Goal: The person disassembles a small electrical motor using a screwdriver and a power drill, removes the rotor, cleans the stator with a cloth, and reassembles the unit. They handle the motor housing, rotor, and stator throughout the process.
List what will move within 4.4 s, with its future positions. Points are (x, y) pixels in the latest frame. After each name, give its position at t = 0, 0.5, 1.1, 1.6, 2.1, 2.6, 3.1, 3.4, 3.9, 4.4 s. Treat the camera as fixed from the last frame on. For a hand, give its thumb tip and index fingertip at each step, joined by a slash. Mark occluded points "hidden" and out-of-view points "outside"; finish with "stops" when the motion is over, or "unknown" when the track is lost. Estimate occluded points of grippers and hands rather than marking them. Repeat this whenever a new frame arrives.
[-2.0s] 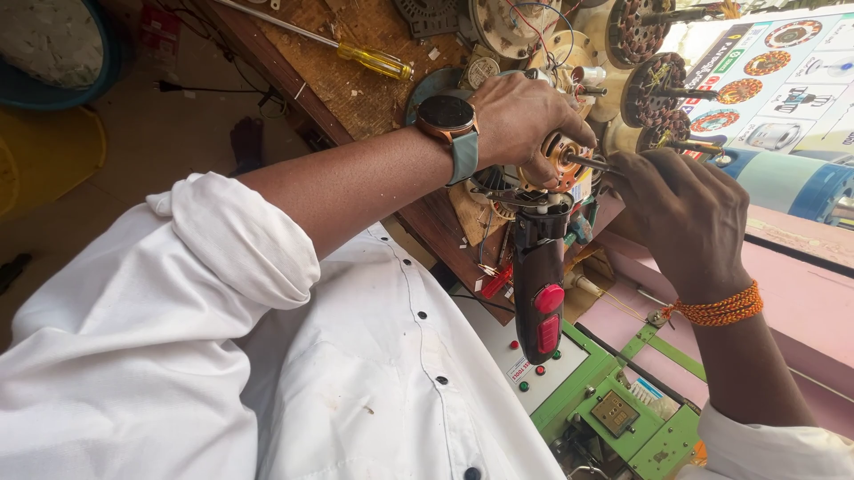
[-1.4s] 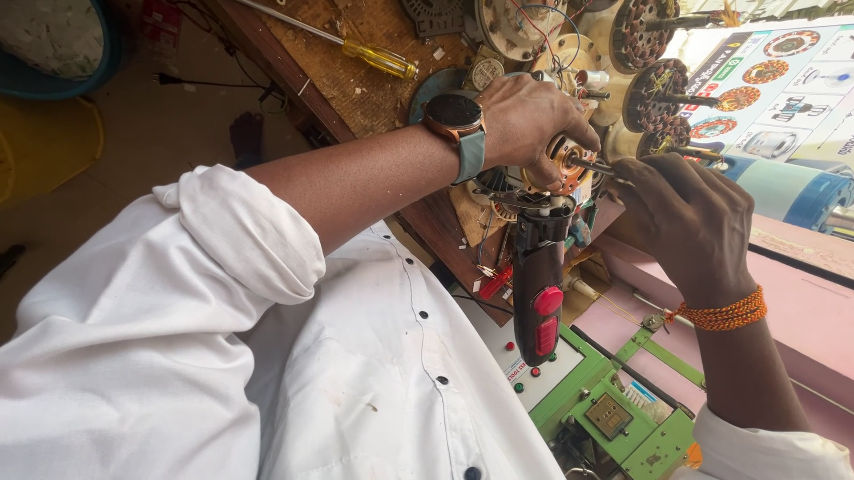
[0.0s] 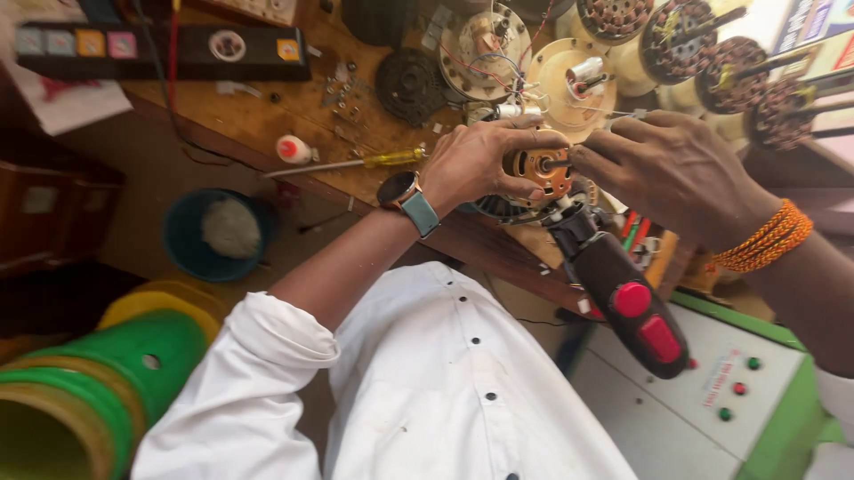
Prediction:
fan motor with attached black control arm: (544, 171) (520, 169) (524, 168) (528, 165) stops
left hand: (537, 202)/(560, 142) (516, 202)/(545, 136) (521, 203)/(550, 136) (525, 200)/(555, 133) (530, 203)/(557, 139) (527, 201)/(556, 135) (526, 200)/(553, 138) (528, 199)/(553, 139) (533, 202)/(558, 136) (534, 180)/(546, 131)
right hand: (600, 177)/(576, 148) (576, 179)/(562, 142) (580, 176)/(565, 147) (595, 176)/(574, 147) (603, 178)/(578, 140) (567, 178)/(589, 156) (574, 171)/(585, 154) (575, 179)/(563, 136) (583, 168)/(571, 149) (601, 143)/(619, 129)

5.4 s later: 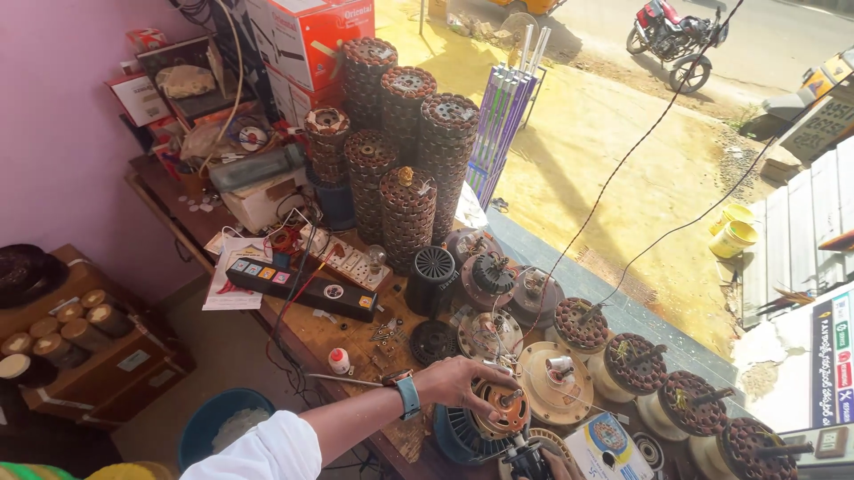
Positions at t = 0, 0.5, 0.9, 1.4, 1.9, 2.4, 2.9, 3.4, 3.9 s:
right hand: (505, 458)/(527, 425) (495, 469)/(519, 434) (497, 464)/(523, 430) (504, 468)/(530, 436) (504, 463)/(528, 437) (502, 464)/(531, 438) (503, 463)/(530, 445) (504, 471)/(527, 453) (504, 464)/(529, 447)

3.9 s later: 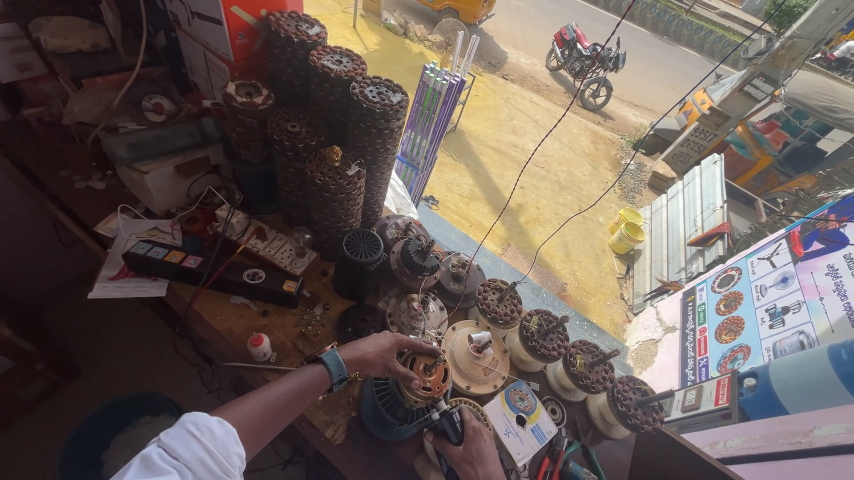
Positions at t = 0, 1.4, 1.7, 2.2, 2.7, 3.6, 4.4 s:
fan motor with attached black control arm: (423, 375) (429, 376) (427, 375) (424, 381) (427, 392) (433, 392) (439, 389)
left hand: (416, 393)/(439, 354) (419, 394)/(445, 355) (418, 393)/(443, 356) (417, 397)/(443, 360) (426, 387)/(442, 374) (356, 378)/(362, 370) (436, 404)/(446, 355)
right hand: (428, 436)/(451, 419) (430, 434)/(457, 404) (427, 433)/(457, 403) (430, 439)/(450, 423) (429, 457)/(458, 445) (429, 453)/(451, 448) (435, 452)/(454, 443)

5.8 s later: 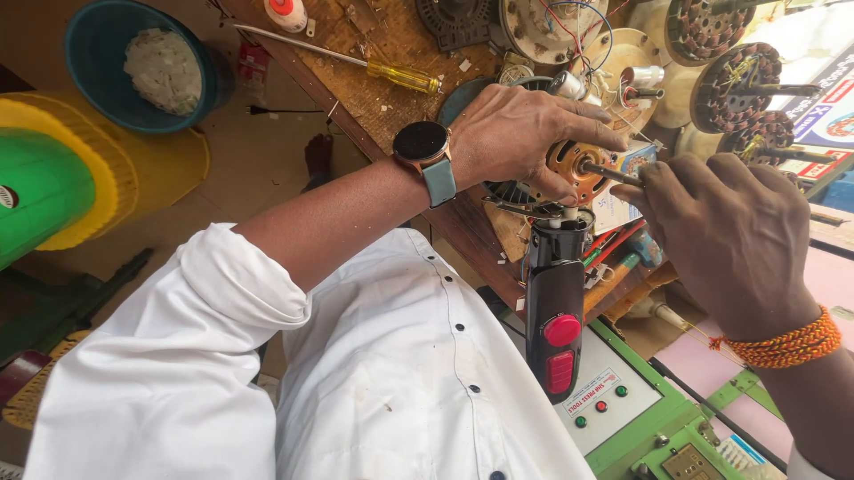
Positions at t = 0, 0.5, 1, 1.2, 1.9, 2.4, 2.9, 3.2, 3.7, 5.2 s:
fan motor with attached black control arm: (576, 171) (570, 171) (566, 173) (565, 171) (562, 163) (568, 165) (560, 164) (558, 162) (563, 163) (560, 172)
left hand: (566, 208)/(623, 145) (567, 206)/(625, 146) (572, 211)/(625, 148) (574, 212)/(627, 149) (584, 210)/(625, 148) (578, 213)/(625, 153) (580, 212)/(625, 154) (584, 216)/(629, 156) (579, 205)/(623, 156) (580, 213)/(619, 151)
right hand: (631, 196)/(656, 182) (637, 188)/(663, 200) (649, 200)/(641, 179) (633, 182)/(651, 195) (630, 182)/(652, 194) (631, 184)/(662, 208) (622, 185)/(647, 192) (635, 189)/(669, 213) (636, 181)/(665, 206) (636, 191)/(673, 212)

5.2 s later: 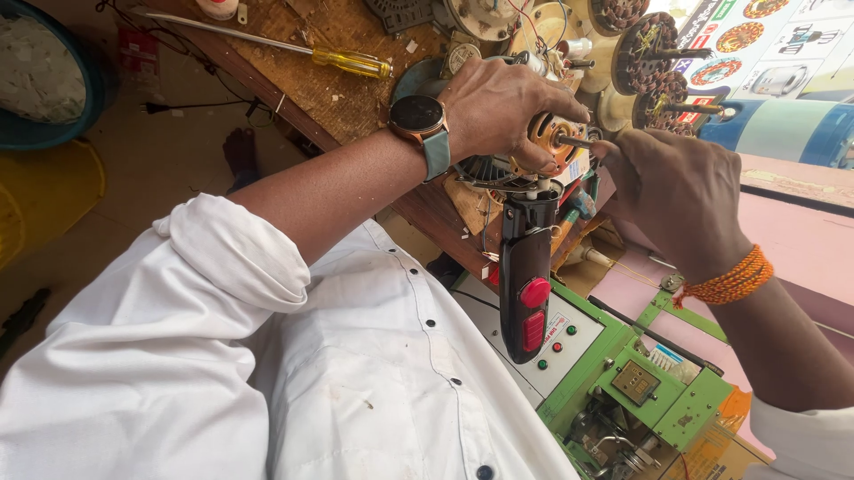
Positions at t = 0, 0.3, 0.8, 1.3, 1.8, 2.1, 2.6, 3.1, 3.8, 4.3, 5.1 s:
fan motor with attached black control arm: (552, 143) (555, 144) (561, 138) (541, 124) (547, 121) (550, 124) (545, 135) (557, 139) stops
left hand: (551, 179)/(577, 118) (543, 175)/(578, 112) (516, 176)/(550, 98) outside (167, 54)/(270, 52) (144, 167)/(225, 154) (234, 126)/(296, 136) (196, 142)/(262, 151) (230, 159)/(264, 171) (285, 189)/(275, 185) (410, 306)/(407, 298)
right hand: (600, 153)/(631, 168) (555, 194)/(577, 163) (503, 253)/(559, 184) (529, 226)/(569, 150) (529, 217)/(575, 144) (530, 220)/(576, 149) (515, 221)/(565, 156) (512, 220)/(567, 162) (562, 261)/(578, 252) (384, 413)/(391, 405) (384, 456)/(384, 447)

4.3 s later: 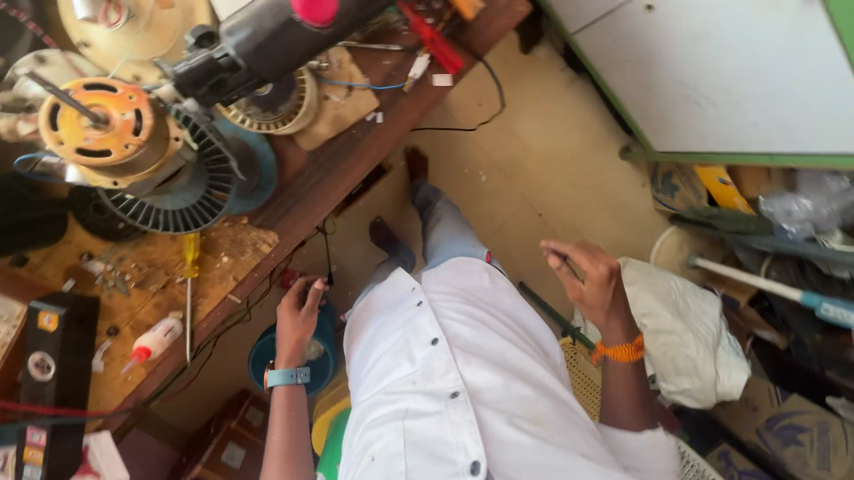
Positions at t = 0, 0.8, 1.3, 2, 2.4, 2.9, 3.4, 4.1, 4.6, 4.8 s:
pliers with pinkish-orange handles: hidden hidden outside outside (509, 18) outside (390, 168) (158, 191) (136, 216) (136, 216)
dirty grey-brown cloth: hidden hidden outside outside (528, 10) outside hidden hidden (546, 8) (401, 66)
left hand: (320, 280)/(324, 278) (454, 184)/(452, 179) (568, 123)/(561, 122) (509, 88)/(509, 91) (530, 82)/(521, 85) outside (367, 143)/(374, 163) (116, 177)/(112, 192) (281, 175)/(267, 150) (432, 80)/(385, 19)
right hand: (550, 257)/(549, 244) (657, 228)/(651, 221) (592, 104)/(598, 112) outside (514, 25)/(508, 22) outside (566, 30)/(558, 35) (535, 46)/(530, 32) outside (461, 35)/outside

